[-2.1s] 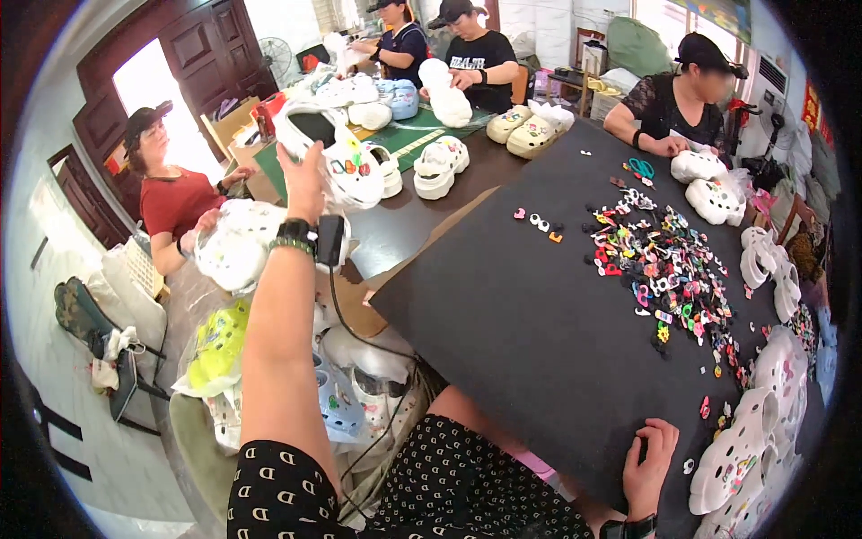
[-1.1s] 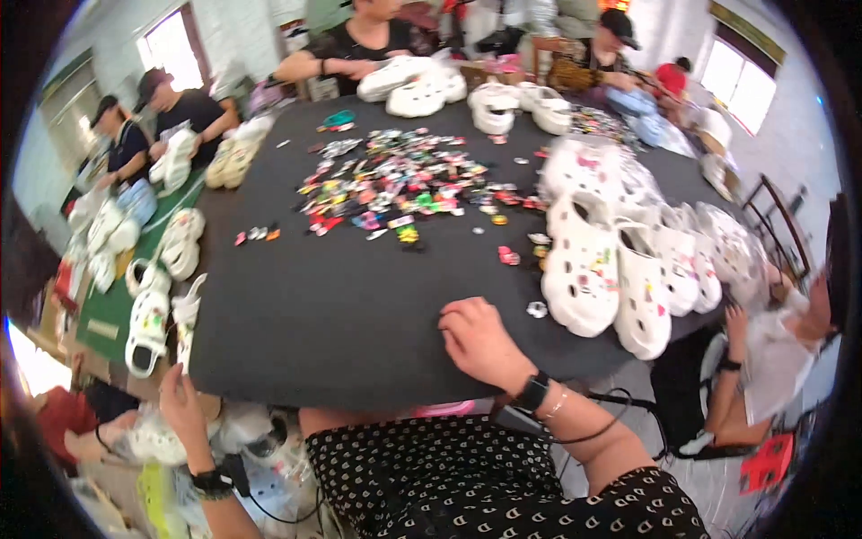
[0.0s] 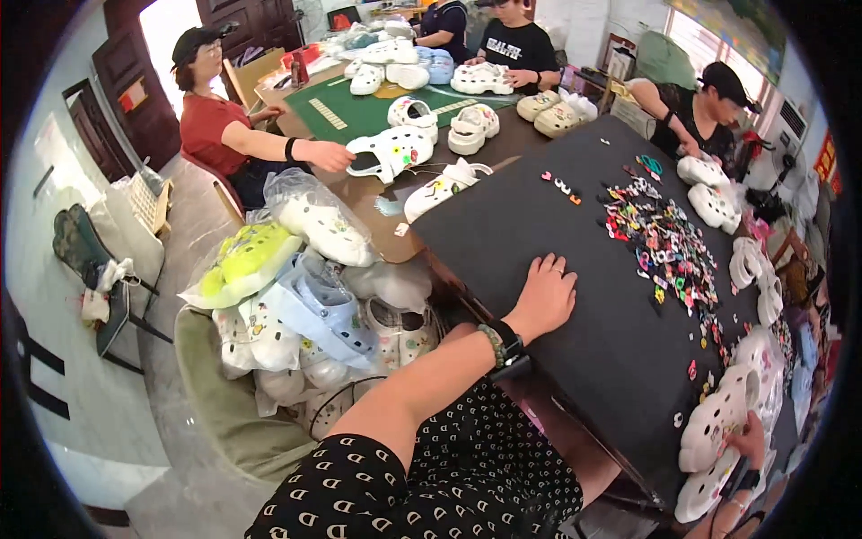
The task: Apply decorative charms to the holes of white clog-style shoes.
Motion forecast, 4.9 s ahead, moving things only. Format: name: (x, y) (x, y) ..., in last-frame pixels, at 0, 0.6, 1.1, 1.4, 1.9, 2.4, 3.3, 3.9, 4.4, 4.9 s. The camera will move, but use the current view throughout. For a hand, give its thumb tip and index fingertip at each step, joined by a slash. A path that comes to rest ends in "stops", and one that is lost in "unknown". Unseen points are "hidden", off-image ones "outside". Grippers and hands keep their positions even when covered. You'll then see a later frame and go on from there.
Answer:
white clog with pink and blue charms: (708, 485) (706, 269) (660, 289) (656, 298) (648, 289) (643, 285) (637, 266) (636, 268) (629, 267) (622, 261)
white clog with popcorn and bottle charms: (715, 419) (618, 322) (579, 337) (587, 321) stops
small blue charm: hidden hidden hidden hidden hidden hidden hidden hidden (679, 319) (644, 283)
left hand: (571, 293)/(572, 274) (518, 245)/(521, 236) (562, 277)/(571, 259) (611, 292)/(614, 271) (626, 272)/(597, 267) (618, 265)/(592, 259) (612, 264)/(588, 260) (614, 269)/(590, 264) (610, 277)/(593, 268) (617, 280)/(594, 273)
right hand: (727, 441)/(741, 412) (661, 327)/(657, 316) (649, 339)/(651, 311) (617, 403)/(644, 384) (603, 367)/(625, 352) (675, 393)/(680, 393) (677, 405)/(687, 404) (686, 414)/(690, 410) (682, 332)/(682, 319) (645, 287)/(648, 282)

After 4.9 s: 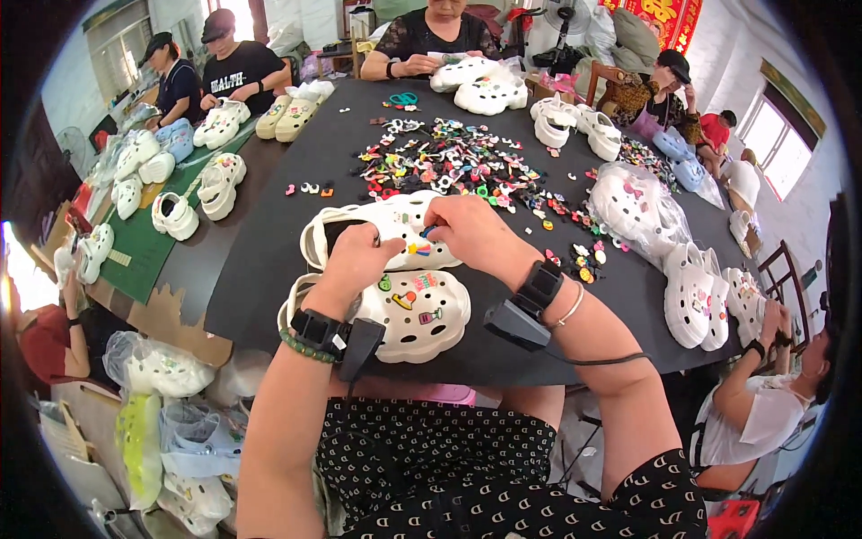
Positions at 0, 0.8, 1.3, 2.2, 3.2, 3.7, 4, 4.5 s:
white clog with popcorn and bottle charms: (385, 314) (385, 314) (385, 314) (385, 314) (385, 314) (385, 313) (388, 311) (403, 287)
small blue charm: (428, 232) (425, 242) (423, 244) (428, 243) (427, 210) stops
left hand: (401, 246)/(376, 255) (405, 255)/(380, 265) (402, 256)/(388, 265) (397, 252)/(391, 253) (388, 233)/(372, 231) (368, 296)/(349, 305) (378, 303)/(362, 300) (390, 276)/(378, 277)
right hand: (433, 234)/(433, 227) (433, 238)/(407, 181) (428, 242)/(403, 182) (434, 243)/(407, 189) (441, 234)/(443, 199) (611, 255)/(611, 252) (603, 266)/(603, 263) (587, 284)/(587, 265)

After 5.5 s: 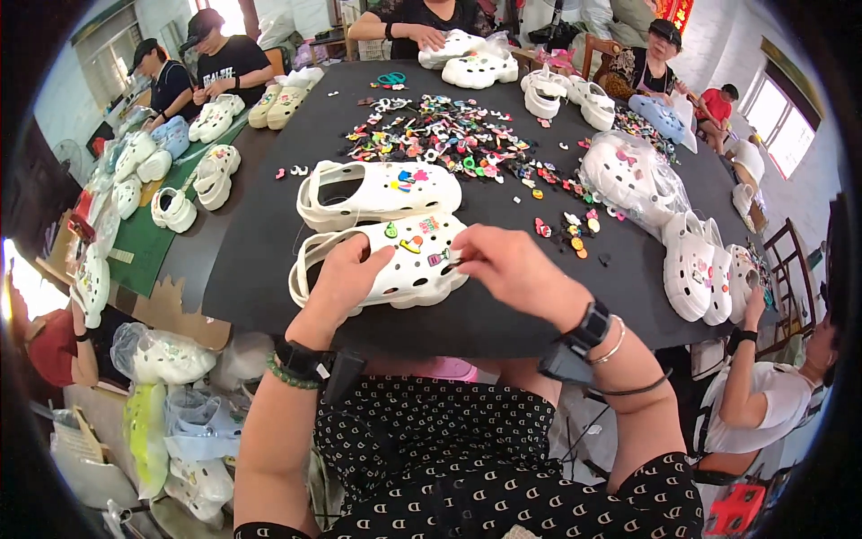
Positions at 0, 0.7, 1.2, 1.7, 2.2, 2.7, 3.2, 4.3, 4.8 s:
small red charm: (457, 261) (401, 274) hidden hidden hidden hidden hidden (398, 259) (391, 268)
left hand: (391, 247)/(385, 257) (390, 254)/(378, 269) (394, 264)/(393, 269) (391, 287)/(392, 259) (401, 289)/(397, 258) (402, 288)/(395, 256) (402, 285)/(396, 255) (368, 255)/(357, 241) (336, 261)/(337, 207)
right hand: (466, 266)/(462, 251) (412, 277)/(405, 264) (412, 275)/(386, 219) (411, 280)/(386, 213) (413, 278)/(387, 215) (416, 282)/(384, 231) (415, 280)/(389, 232) (432, 259)/(422, 223) (495, 297)/(489, 284)

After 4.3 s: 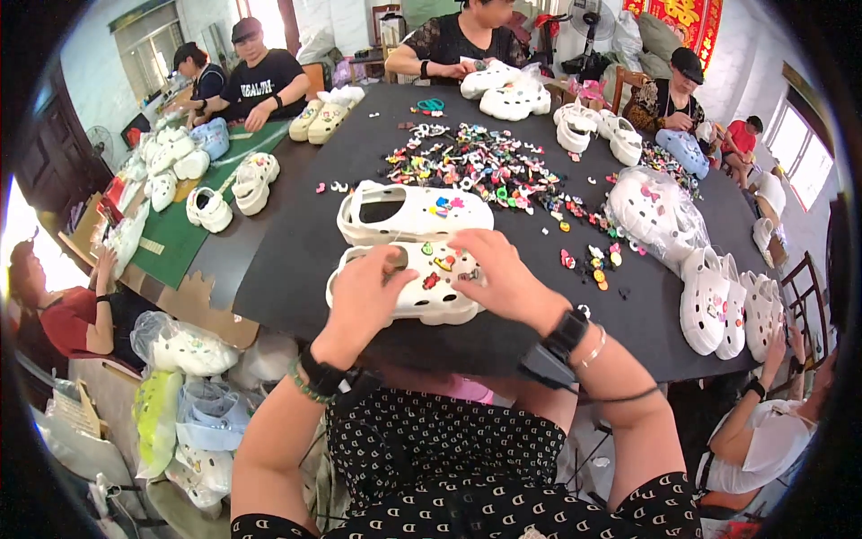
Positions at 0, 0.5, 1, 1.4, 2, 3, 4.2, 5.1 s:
white clog with pink and blue charms: (415, 214) (408, 219) (320, 209) (205, 210) (222, 244) stops
white clog with popcorn and bottle charms: (411, 282) (409, 291) (358, 263) (236, 219) (241, 206) stops
small blue charm: (442, 202) (431, 207) (328, 189) hidden hidden hidden hidden hidden
small red charm: (431, 280) (422, 288) (364, 249) hidden hidden hidden hidden hidden
bagged lime green clogs: (156, 423) (156, 423) (156, 423) (156, 423) (156, 423) (157, 413) (558, 326) (699, 197)
left hand: (403, 274)/(393, 259) (370, 277)/(375, 226) (310, 264)/(296, 249) (200, 235)/(195, 236) (253, 295)/(248, 286) (169, 415)/(149, 398) (414, 391)/(435, 356) (207, 348)/(186, 327)
right hand: (462, 282)/(456, 247) (518, 323)/(513, 309) (529, 323)/(524, 310) (534, 326)/(529, 314) (537, 319)/(530, 307) (534, 320)/(530, 310) (572, 345)/(566, 295) (646, 194)/(649, 169)

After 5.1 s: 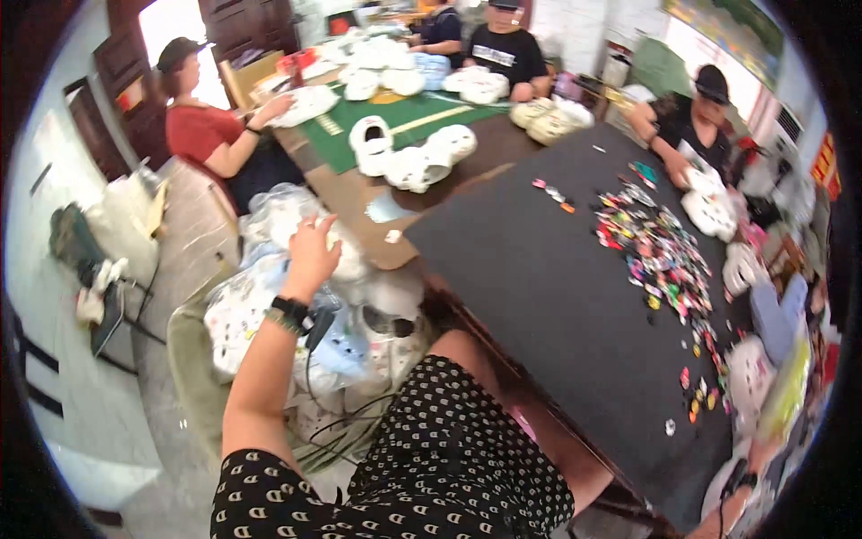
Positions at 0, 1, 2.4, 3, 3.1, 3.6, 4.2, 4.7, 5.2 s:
bagged lime green clogs: (785, 388) (784, 380) hidden hidden hidden hidden (806, 367) stops
bagged white clogs: (303, 232) (288, 224) (791, 358) (783, 380) (785, 377) (782, 384) (767, 393) (760, 397) (760, 397)
white clog with red charms: hidden hidden (713, 451) (713, 451) (714, 457) (688, 366) (536, 212) (525, 217) (525, 217)
white clog with pink W charm: hidden hidden (697, 495) (697, 495) (688, 500) (665, 442) (544, 291) (563, 301) (560, 301)
left hand: (340, 245)/(333, 214) (255, 189)/(258, 185) (512, 303)/(528, 300) (677, 474)/(712, 454) (678, 452)/(698, 443) (663, 365)/(668, 362) (494, 231)/(502, 225) (532, 250)/(530, 232) (558, 281)/(549, 263)

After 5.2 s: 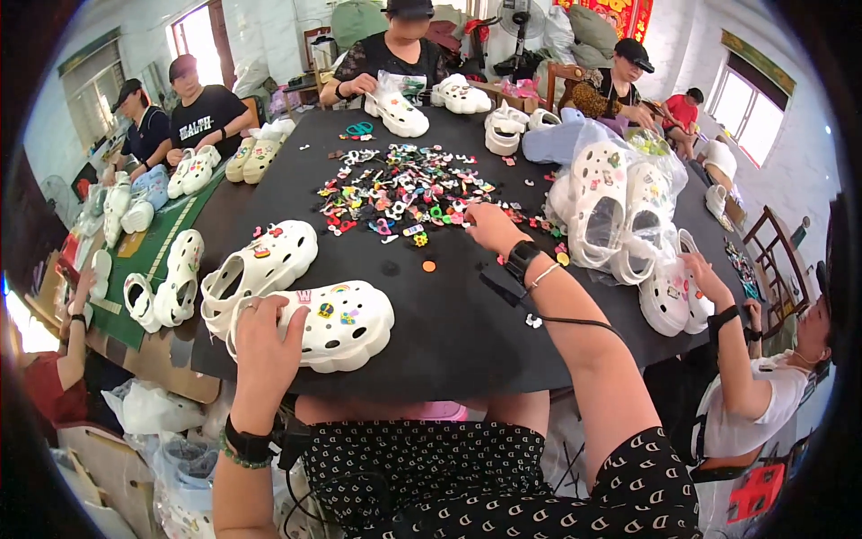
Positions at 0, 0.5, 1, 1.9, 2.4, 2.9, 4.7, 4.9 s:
small white charm: hidden hidden (482, 248) (392, 300) (370, 314) (346, 342) hidden hidden
left hand: (299, 315)/(282, 307) (307, 305)/(285, 328) (330, 307)/(308, 302) (323, 309)/(311, 312) (321, 317)/(316, 310) (315, 310)/(319, 313) (313, 312)/(311, 316) (318, 321)/(314, 310)
right hand: (467, 231)/(470, 222) (467, 237)/(472, 227) (486, 252)/(487, 243) (393, 304)/(391, 294) (374, 318)/(371, 308) (353, 346)/(352, 336) (333, 329)/(310, 280) (332, 332)/(315, 277)

